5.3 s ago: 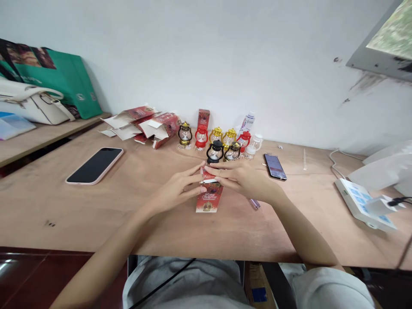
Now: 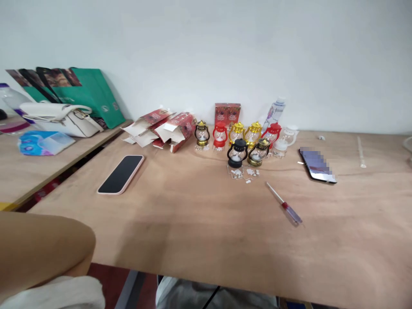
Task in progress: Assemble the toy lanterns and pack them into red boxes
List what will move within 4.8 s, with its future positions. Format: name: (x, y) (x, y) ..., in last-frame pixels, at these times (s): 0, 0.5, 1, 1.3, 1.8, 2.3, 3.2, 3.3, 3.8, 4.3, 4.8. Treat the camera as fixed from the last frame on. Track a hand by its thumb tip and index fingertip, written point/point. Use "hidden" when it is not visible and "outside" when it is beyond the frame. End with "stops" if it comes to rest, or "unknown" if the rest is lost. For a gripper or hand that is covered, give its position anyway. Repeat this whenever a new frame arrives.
black toy lantern: (237, 154) (237, 154) (237, 154) (233, 153) (211, 173) (207, 169) (215, 169) (215, 170) (221, 184) (221, 182) (214, 171)
silver button battery: hidden hidden hidden hidden hidden hidden (238, 175) (244, 176) (233, 188) (229, 186) hidden

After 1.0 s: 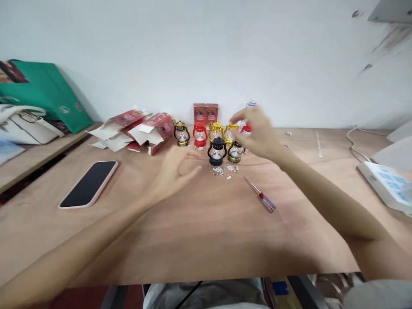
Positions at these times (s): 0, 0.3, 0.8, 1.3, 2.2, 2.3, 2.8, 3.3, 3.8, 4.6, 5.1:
black toy lantern: (217, 152) (215, 153) (194, 174) (190, 171) (198, 170) (198, 170) (204, 184) (205, 182) (197, 171) (204, 179) (204, 178)
silver button battery: hidden hidden hidden hidden (219, 173) (224, 174) (213, 186) (210, 185) hidden hidden hidden
silver button battery: hidden hidden hidden hidden hidden hidden hidden hidden (219, 174) (212, 184) (208, 181)
left hand: (198, 168)/(196, 159) (209, 174)/(205, 167) (213, 189)/(206, 163) (203, 178)/(193, 162) (191, 184)/(197, 165) (191, 186)/(200, 168) (198, 191)/(210, 177) (198, 190)/(209, 175) (192, 182)/(200, 167) (194, 188)/(207, 173) (194, 188)/(207, 173)
right hand: (222, 137)/(222, 122) (212, 152)/(212, 142) (209, 166)/(204, 176) (219, 177)/(212, 176) (222, 175)/(218, 176) (226, 175)/(224, 175) (218, 186)/(218, 188) (221, 183)/(221, 181) (220, 177)/(220, 175) (217, 183)/(216, 186) (220, 182)/(216, 174)

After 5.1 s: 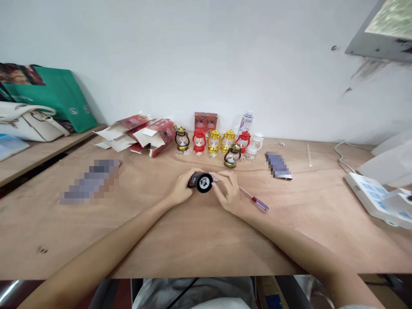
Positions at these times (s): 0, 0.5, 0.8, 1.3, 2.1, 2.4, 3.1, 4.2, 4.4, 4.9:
black toy lantern: (201, 181) (194, 172) (196, 175) (198, 176) (199, 180) (200, 181) (201, 182) stops
silver button battery: hidden hidden hidden (212, 175) (212, 177) (210, 182) (206, 182) (210, 184) (210, 185) (208, 189)
left hand: (191, 189)/(204, 175) (188, 182)/(197, 168) (188, 184)/(198, 170) (188, 186)/(200, 171) (192, 186)/(203, 174) (191, 186)/(202, 174) (191, 188)/(203, 175) (193, 185)/(203, 175) (197, 184)/(204, 175) (199, 184)/(204, 174)
right hand: (216, 183)/(212, 176) (217, 175)/(214, 170) (216, 175)/(212, 173) (212, 176)/(212, 175) (215, 179)/(217, 184) (213, 181)/(214, 179) (214, 184)/(206, 185) (213, 186)/(213, 184) (213, 187)/(212, 187) (213, 190)/(209, 191)

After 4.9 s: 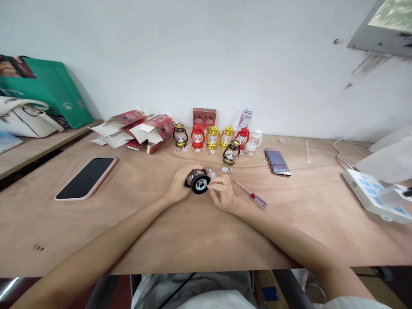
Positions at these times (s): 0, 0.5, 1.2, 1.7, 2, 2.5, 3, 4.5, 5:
black toy lantern: (198, 181) (192, 170) (198, 178) (198, 179) (198, 179) (198, 179) (194, 173) (199, 179) (199, 179)
left hand: (197, 181)/(202, 171) (184, 181)/(194, 166) (191, 181)/(201, 171) (192, 180)/(201, 171) (191, 181)/(201, 170) (192, 181)/(201, 171) (186, 181)/(196, 167) (192, 181)/(202, 171) (192, 182)/(202, 172)
right hand: (212, 187)/(207, 188) (212, 179)/(206, 180) (207, 182)/(203, 181) (210, 180)/(209, 181) (215, 180)/(214, 181) (210, 182)/(207, 183) (214, 178)/(207, 176) (214, 182)/(209, 183) (211, 183)/(210, 185)

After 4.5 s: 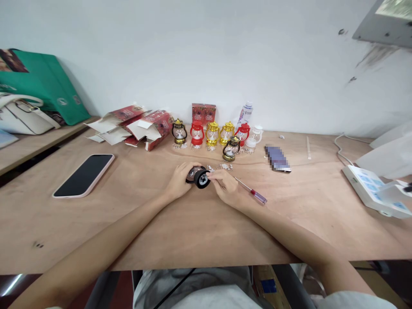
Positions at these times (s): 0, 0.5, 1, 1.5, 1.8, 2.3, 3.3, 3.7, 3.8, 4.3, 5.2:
white battery cover: hidden hidden hidden hidden hidden hidden (212, 171) (207, 174) (207, 174) (202, 175) (202, 179)
right hand: (213, 179)/(209, 180) (211, 179)/(209, 182) (210, 178)/(209, 180) (209, 179)/(206, 180) (208, 180)/(202, 177) (209, 179)/(199, 173) (214, 172)/(213, 175) (212, 178)/(208, 177) (212, 179)/(208, 178) (208, 181)/(204, 179) (206, 188)/(201, 189)

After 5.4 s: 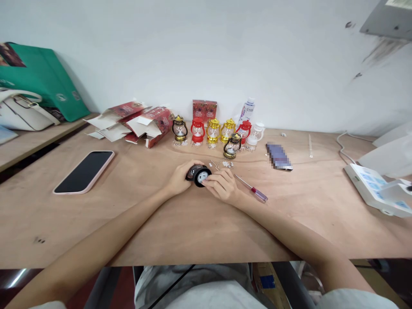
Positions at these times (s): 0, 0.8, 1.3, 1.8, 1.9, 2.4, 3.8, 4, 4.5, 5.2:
black toy lantern: (199, 174) (200, 176) (201, 178) (200, 178) (200, 178) (195, 167) (199, 174) (199, 175) (194, 167) (194, 166)
white battery cover: (202, 178) (203, 179) (205, 181) (204, 183) (204, 183) (198, 168) (203, 178) (203, 177) (197, 168) (196, 166)
left hand: (194, 177)/(203, 167) (194, 178)/(203, 167) (196, 177)/(203, 169) (200, 178)/(203, 172) (200, 178)/(203, 171) (186, 175)/(197, 162) (195, 176)/(204, 165) (194, 176)/(202, 163) (186, 175)/(195, 161) (185, 174)/(194, 160)
right hand: (206, 184)/(203, 185) (202, 182)/(207, 167) (203, 182)/(203, 172) (201, 184)/(203, 175) (202, 183)/(203, 175) (216, 164)/(212, 164) (216, 168)/(215, 168) (216, 166)/(214, 168) (214, 177)/(213, 176) (215, 178)/(216, 177)

